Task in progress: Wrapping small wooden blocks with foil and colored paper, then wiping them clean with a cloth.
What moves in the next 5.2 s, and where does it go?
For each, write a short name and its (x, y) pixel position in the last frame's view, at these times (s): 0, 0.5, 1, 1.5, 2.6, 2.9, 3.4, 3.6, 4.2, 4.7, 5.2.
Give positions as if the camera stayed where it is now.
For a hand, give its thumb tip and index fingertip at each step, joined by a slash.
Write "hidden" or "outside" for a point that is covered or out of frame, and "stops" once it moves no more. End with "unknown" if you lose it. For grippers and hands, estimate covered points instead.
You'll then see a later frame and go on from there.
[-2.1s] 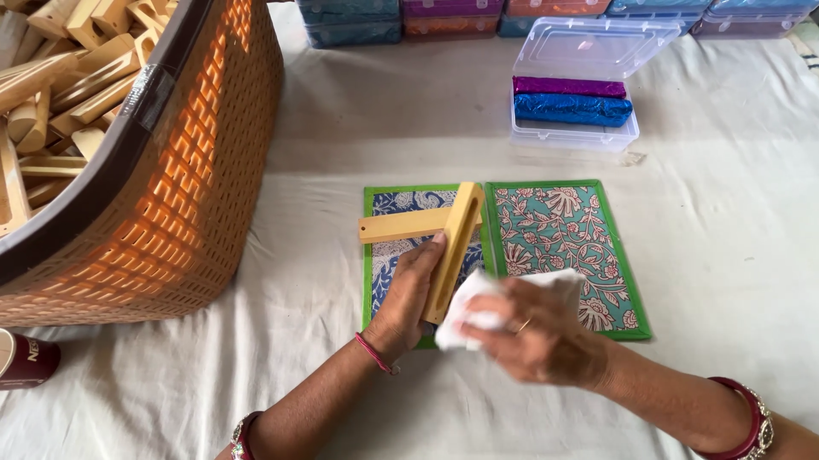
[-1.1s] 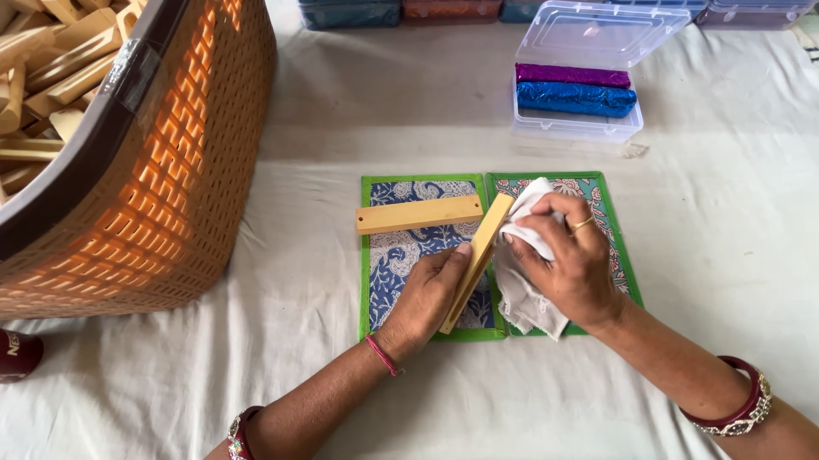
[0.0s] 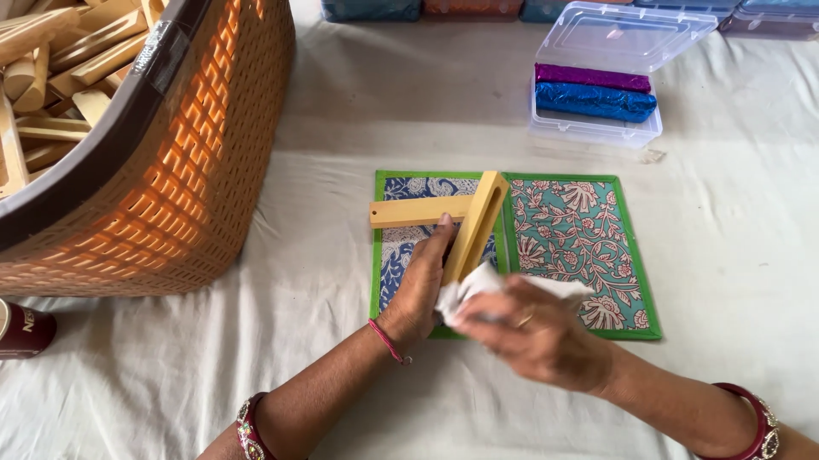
grooved wooden block: (472, 236) (504, 249) (494, 273) (487, 265) (493, 258) (491, 258) (641, 194) (752, 193) (775, 229) stops
grooved wooden block: (430, 210) (430, 210) (430, 210) (430, 210) (430, 210) (430, 210) (430, 210) (439, 215) (428, 213) (447, 203) (508, 236)
white cloth: (489, 291) (505, 278) (545, 265) (545, 262) (506, 320) (560, 288) (601, 277) (601, 277) (601, 277) (547, 257) (573, 213)
left hand: (442, 219)/(466, 240) (460, 229)/(488, 273) (496, 252)/(491, 279) (474, 239)/(488, 277) (463, 234)/(477, 276) (458, 229)/(480, 262) (461, 226)/(474, 246) (445, 215)/(436, 191) (397, 232)/(390, 187) (430, 226)/(417, 198) (477, 265)/(468, 230)
right hand: (486, 324)/(476, 311) (490, 303)/(478, 285) (539, 224)/(536, 201) (537, 241)/(528, 224) (507, 337)/(486, 328) (531, 264)/(544, 252) (619, 221)/(627, 186) (740, 230)/(756, 203) (685, 231)/(684, 169) (556, 304)/(519, 275) (571, 240)/(588, 166)

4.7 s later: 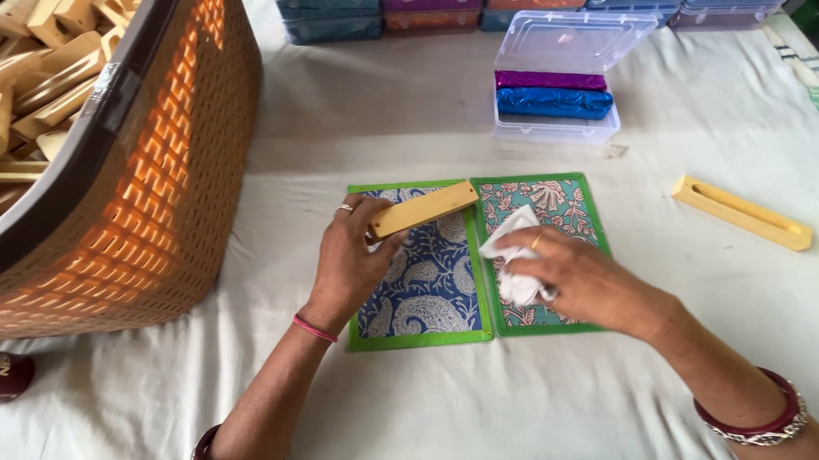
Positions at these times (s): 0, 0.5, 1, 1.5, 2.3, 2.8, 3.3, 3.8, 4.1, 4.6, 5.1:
grooved wooden block: (424, 210) (486, 237) (501, 230) (489, 239) (490, 223) (490, 221) (486, 218) (496, 210) (489, 217) stops
white cloth: (518, 256) (536, 211) (448, 266) (501, 236) (534, 208) (509, 217) (506, 211) (463, 256) (523, 205) (513, 215) (477, 274)
left hand: (404, 234)/(390, 208) (454, 269)/(442, 235) (441, 279)/(429, 257) (441, 282)/(428, 261) (447, 254)/(432, 241) (454, 269)/(451, 230) (448, 259)/(446, 241) (445, 262)/(438, 255) (449, 259)/(444, 252) (447, 263)/(442, 227) (445, 270)/(450, 227)
right hand: (536, 300)/(497, 275) (542, 236)/(549, 164) (467, 299)/(447, 259) (510, 272)/(489, 228) (542, 238)/(522, 196) (512, 250)/(493, 205) (502, 252)/(483, 201) (469, 297)/(453, 238) (517, 238)/(507, 186) (522, 250)/(497, 198) (475, 294)/(462, 249)

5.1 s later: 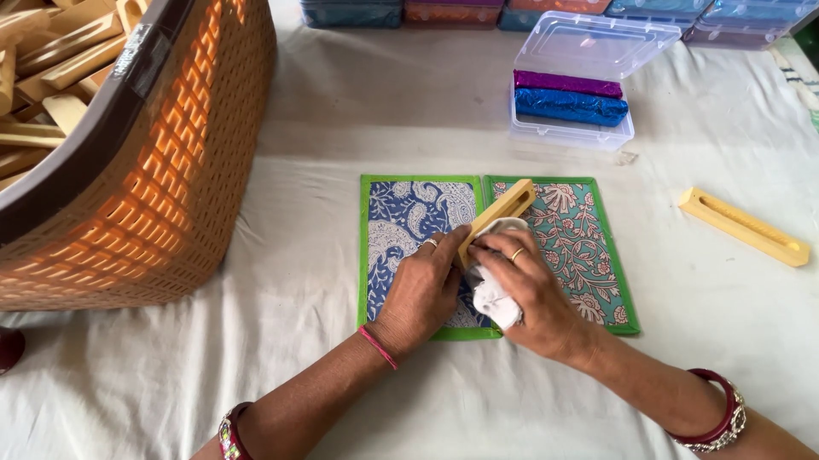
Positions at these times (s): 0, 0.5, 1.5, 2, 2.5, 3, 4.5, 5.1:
white cloth: (494, 273) (531, 230) (488, 278) (529, 232) (487, 268) (530, 218) (530, 215) (482, 258)
left hand: (455, 269)/(463, 226) (454, 266)/(462, 223) (446, 266)/(459, 223) (454, 269)/(462, 225) (457, 275)/(454, 244) (463, 259)/(450, 212) (457, 251)/(455, 237) (449, 266)/(449, 233)
right hand: (483, 294)/(474, 249) (529, 257)/(524, 197) (480, 301)/(469, 256) (533, 262)/(524, 204) (473, 308)/(467, 249) (528, 248)/(525, 196) (524, 240)/(521, 186) (474, 299)/(461, 240)

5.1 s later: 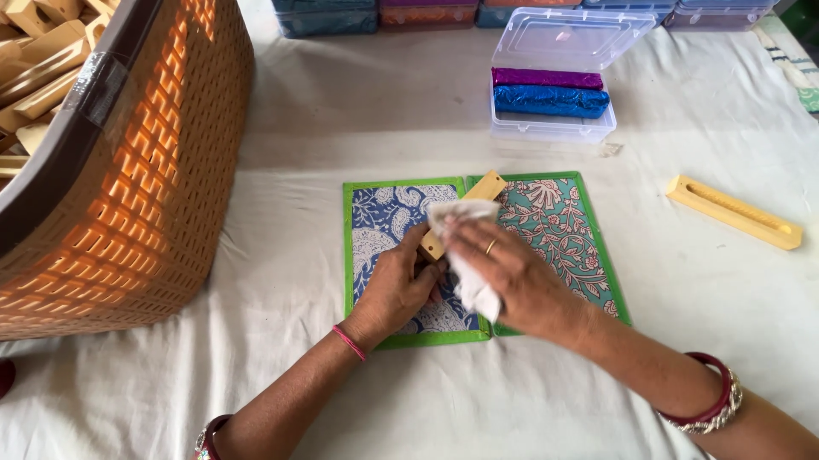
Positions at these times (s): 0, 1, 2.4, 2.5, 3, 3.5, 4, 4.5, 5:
grooved wooden block: (463, 215) (463, 219) (469, 215) (468, 215) (474, 213) (462, 214) (470, 212) (450, 217) (458, 232)
white cloth: (467, 256) (506, 223) (517, 209) (514, 211) (479, 278) (504, 232) (482, 255) (509, 237) (492, 267)
left hand: (436, 266)/(435, 233) (448, 264)/(438, 225) (446, 240)/(448, 260) (450, 244)/(448, 262) (452, 269)/(440, 238) (453, 259)/(436, 230) (438, 253)/(443, 230) (441, 240)/(422, 213) (437, 259)/(432, 193)
right hand: (462, 297)/(444, 239) (496, 244)/(495, 189) (511, 233)/(501, 178) (518, 230)/(505, 175) (466, 298)/(453, 254) (496, 250)/(483, 203) (470, 287)/(457, 235) (499, 258)/(494, 213) (476, 288)/(464, 241)

